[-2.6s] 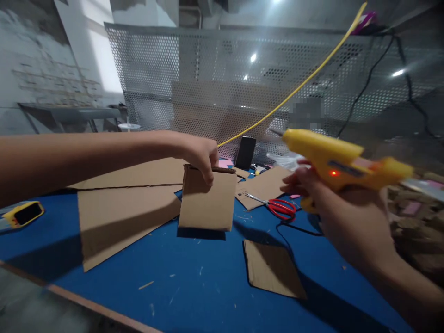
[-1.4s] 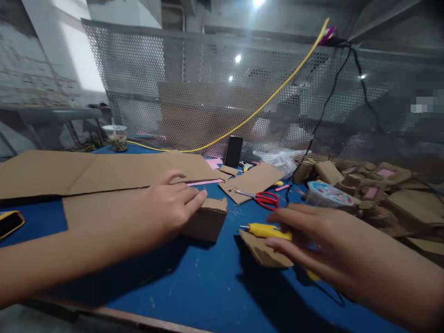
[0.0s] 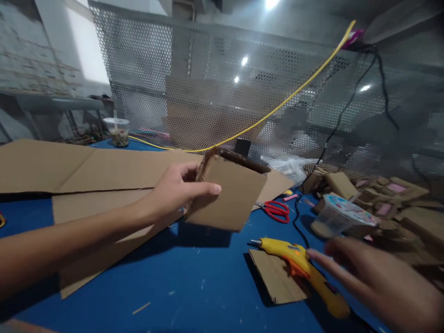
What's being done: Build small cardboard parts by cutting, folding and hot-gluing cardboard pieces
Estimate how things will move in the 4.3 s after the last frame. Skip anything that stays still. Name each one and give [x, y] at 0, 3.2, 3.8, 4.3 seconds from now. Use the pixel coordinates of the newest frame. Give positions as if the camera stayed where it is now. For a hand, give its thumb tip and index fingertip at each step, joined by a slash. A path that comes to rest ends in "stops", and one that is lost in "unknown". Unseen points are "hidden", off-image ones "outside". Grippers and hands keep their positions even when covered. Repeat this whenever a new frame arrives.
folded cardboard piece: [225, 191] [218, 235] [214, 238] [215, 238]
yellow hot glue gun: [298, 262] [300, 247] [259, 248] [265, 251]
left hand: [223, 190]/[215, 185] [212, 238]/[225, 203] [212, 241]/[226, 204] [212, 244]/[226, 206]
right hand: [299, 248]/[316, 261] [298, 223]/[278, 241] [259, 241]/[248, 237] [276, 254]/[260, 242]

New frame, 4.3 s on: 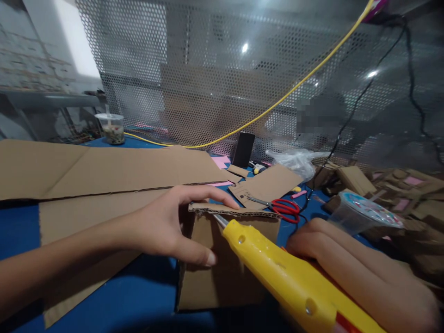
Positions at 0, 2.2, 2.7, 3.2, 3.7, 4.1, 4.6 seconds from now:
folded cardboard piece: [225, 259] [233, 262] [234, 261] [233, 263] [234, 235] [258, 233] [266, 231]
yellow hot glue gun: [295, 282] hidden hidden hidden [306, 277] stops
left hand: [222, 267]/[238, 216] [214, 264]/[238, 216] [216, 264]/[235, 216] [217, 262]/[234, 214] [217, 238]/[232, 201] [249, 231]/[256, 197] [251, 234]/[268, 210]

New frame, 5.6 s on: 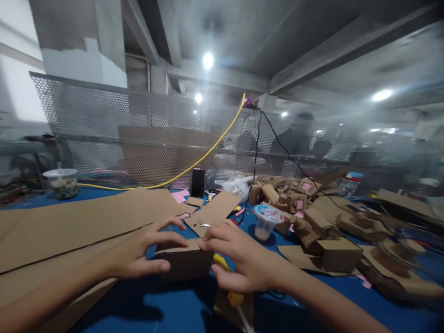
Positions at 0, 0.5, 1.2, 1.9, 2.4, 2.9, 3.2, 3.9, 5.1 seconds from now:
folded cardboard piece: [186, 260] [194, 245] [191, 260] [185, 265] [187, 260] stops
left hand: [169, 272]/[188, 248] [175, 255]/[191, 241] [185, 253]/[189, 254] [194, 240]/[187, 237] [189, 243]/[195, 241] [183, 240]/[191, 247] [187, 242]/[190, 247] [190, 247]/[199, 248] [191, 246]/[193, 249]
right hand: [216, 268]/[201, 256] [209, 259]/[199, 245] [200, 251]/[204, 256] [196, 246]/[200, 239] [198, 246]/[209, 237] [195, 250]/[201, 239] [196, 251]/[202, 238] [206, 251]/[198, 239] [208, 249]/[203, 237]

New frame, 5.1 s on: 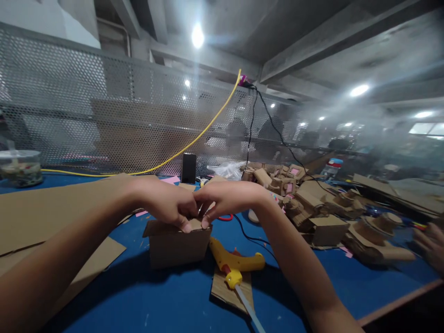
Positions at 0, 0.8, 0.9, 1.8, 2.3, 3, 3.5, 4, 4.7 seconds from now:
folded cardboard piece: [179, 243] [178, 243] [179, 243] [179, 243] [179, 243] [178, 243] [179, 245] [188, 266] [178, 275]
left hand: [183, 229]/[186, 232] [183, 231]/[186, 233] [183, 230]/[187, 230] [184, 228]/[187, 231] [183, 229]/[186, 231] [182, 228]/[190, 231] [184, 237]/[194, 238] [180, 293]/[189, 286] [173, 316]/[193, 291]
right hand: [203, 231]/[197, 218] [203, 228]/[194, 219] [203, 229]/[196, 220] [203, 228]/[196, 221] [204, 226]/[199, 221] [206, 226]/[199, 221] [204, 237]/[193, 214] [242, 174]/[234, 167] [186, 233]/[186, 227]

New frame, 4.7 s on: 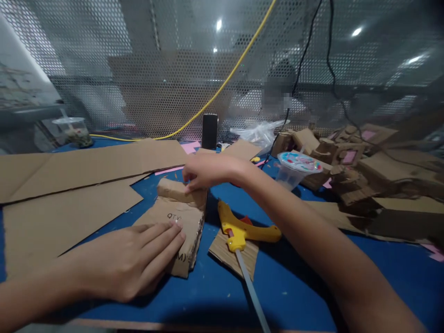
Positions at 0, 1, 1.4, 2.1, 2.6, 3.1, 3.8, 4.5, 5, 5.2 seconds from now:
folded cardboard piece: [175, 227] [174, 226] [173, 232] [123, 202] [90, 256] [85, 259] [76, 273] [92, 309] [103, 313] [105, 311]
left hand: [162, 258]/[187, 243] [160, 264]/[192, 248] [159, 276]/[189, 251] [82, 232]/[114, 187] outside/[59, 225] outside/[92, 241] outside/[45, 299] outside/[29, 325] outside outside
right hand: [188, 192]/[191, 187] [195, 200]/[192, 193] [192, 200]/[193, 193] outside/[216, 271] [105, 280]/[170, 209] [75, 268]/[142, 216] [105, 295]/[84, 257] outside outside outside

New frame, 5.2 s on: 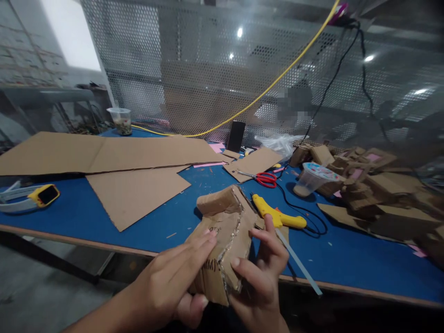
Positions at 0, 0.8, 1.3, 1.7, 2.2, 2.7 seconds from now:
folded cardboard piece: [222, 240] [222, 210] [224, 206] [220, 206] [212, 209] [214, 223]
left hand: [203, 302]/[214, 243] [198, 250]/[213, 213] [207, 234]/[222, 201] [198, 234]/[213, 202] [186, 239]/[201, 208] [185, 267]/[200, 224]
right hand: [229, 267]/[225, 269] [251, 255]/[254, 223] [263, 241]/[256, 248] [245, 239]/[240, 242] [243, 221]/[251, 195] [219, 254]/[238, 203]

